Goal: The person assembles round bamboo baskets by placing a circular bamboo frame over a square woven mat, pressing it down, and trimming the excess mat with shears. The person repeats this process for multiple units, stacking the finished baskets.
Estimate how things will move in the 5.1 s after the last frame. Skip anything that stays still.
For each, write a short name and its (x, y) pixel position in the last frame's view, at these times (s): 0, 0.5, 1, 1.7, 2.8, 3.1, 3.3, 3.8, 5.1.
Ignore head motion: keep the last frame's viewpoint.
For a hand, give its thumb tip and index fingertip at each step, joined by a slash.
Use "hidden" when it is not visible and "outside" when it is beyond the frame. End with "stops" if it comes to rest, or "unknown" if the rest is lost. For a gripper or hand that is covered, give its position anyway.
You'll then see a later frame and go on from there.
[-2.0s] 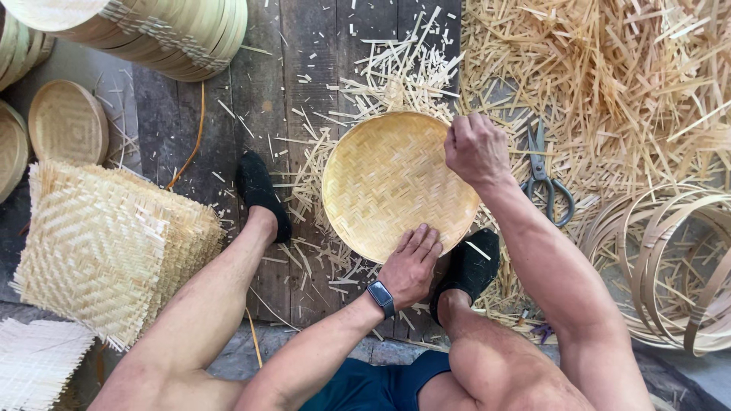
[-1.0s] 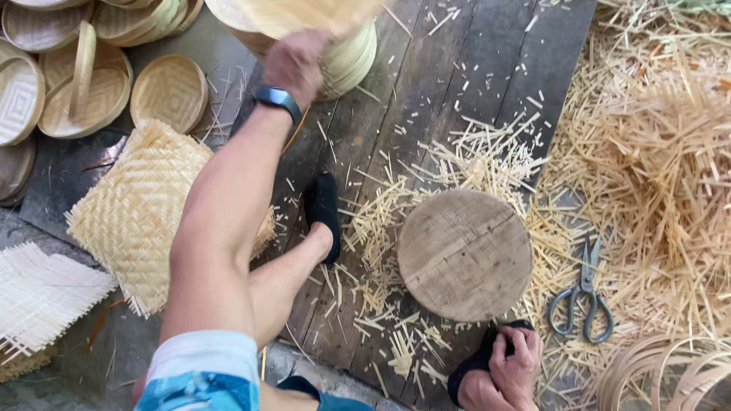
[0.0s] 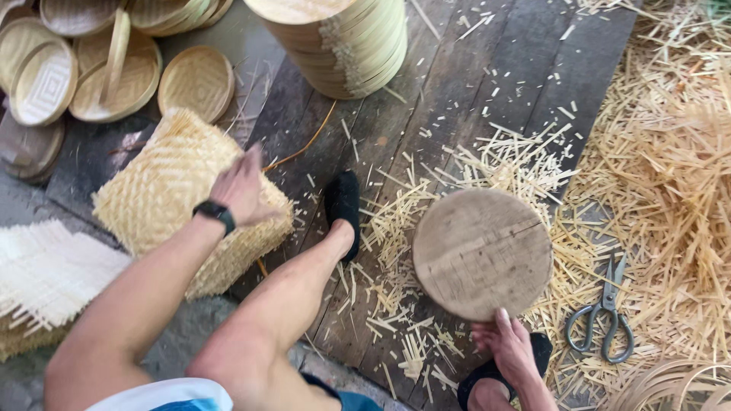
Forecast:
round wooden mold: (482, 255) (428, 310) (428, 310) hidden hidden hidden hidden hidden hidden
square woven bamboo mat: (174, 194) (186, 194) (427, 226) (476, 243) stops
circular bamboo hoop: hidden hidden hidden hidden hidden outside outside (641, 384) (514, 264)
left hand: (277, 210)/(250, 145) (219, 231)/(218, 231) (410, 277)/(409, 275) (406, 234)/(396, 228) (407, 235)/(397, 226) (419, 233)/(409, 208) (487, 315)/(509, 313) outside (415, 188)/(409, 212)
right hand: (502, 311)/(486, 315) (503, 333)/(492, 328) (564, 312)/(534, 304) (524, 285)/(557, 270) (510, 293)/(535, 266) outside outside outside (651, 263)/(632, 280)

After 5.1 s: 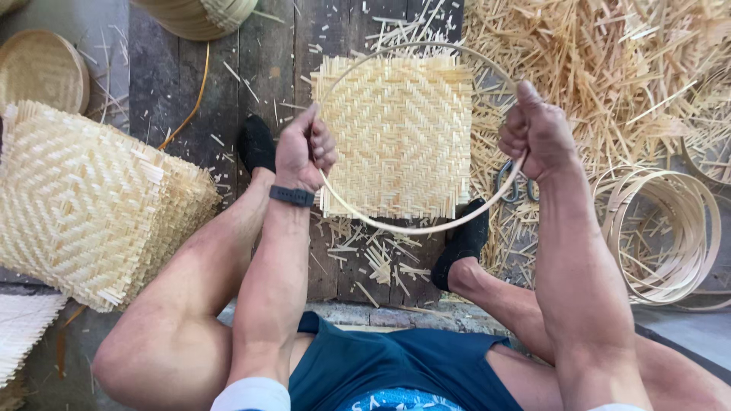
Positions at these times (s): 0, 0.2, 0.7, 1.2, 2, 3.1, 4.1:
square woven bamboo mat: (394, 137) (394, 137) (394, 137) (394, 137) (394, 137) (393, 117) (386, 150)
circular bamboo hoop: (420, 137) (418, 159) (422, 163) (389, 121) (388, 141) (394, 133) (385, 158)
left hand: (309, 105)/(312, 130) (316, 115)/(318, 140) (311, 117)/(311, 142) (286, 115)/(301, 130) (323, 148)/(318, 137) (376, 89)/(370, 70) (384, 85)/(381, 94)
right hand: (519, 84)/(511, 107) (498, 106)/(489, 85) (483, 115)/(468, 86) (477, 124)/(476, 103) (453, 149)/(458, 140) (384, 186)/(390, 151) (424, 76)/(425, 89)

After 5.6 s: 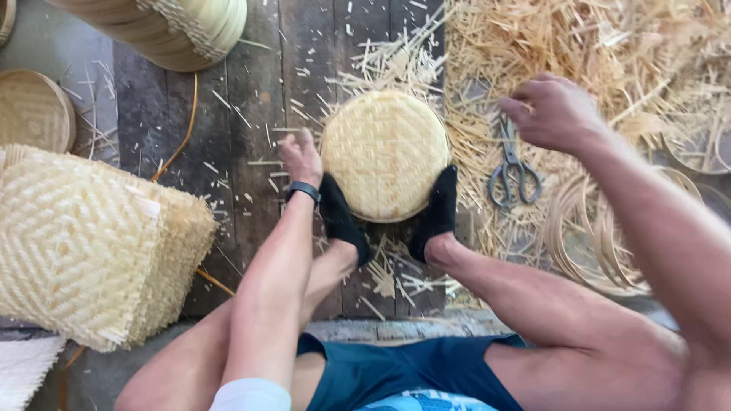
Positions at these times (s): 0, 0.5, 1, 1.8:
round wooden mold: hidden hidden (418, 135) (398, 146)
square woven bamboo mat: (385, 154) (386, 152) (428, 64) (403, 82)
circular bamboo hoop: (385, 159) (385, 155) (415, 137) (395, 150)
dark metal shears: (512, 163) (512, 163) (512, 163) (505, 180)
left hand: (306, 126)/(301, 136) (310, 130)/(323, 134) (332, 109)/(349, 110) (440, 159)/(418, 114)
right hand: (499, 107)/(512, 110) (461, 119)/(450, 128) (499, 116)/(475, 125) (499, 193)/(511, 190)

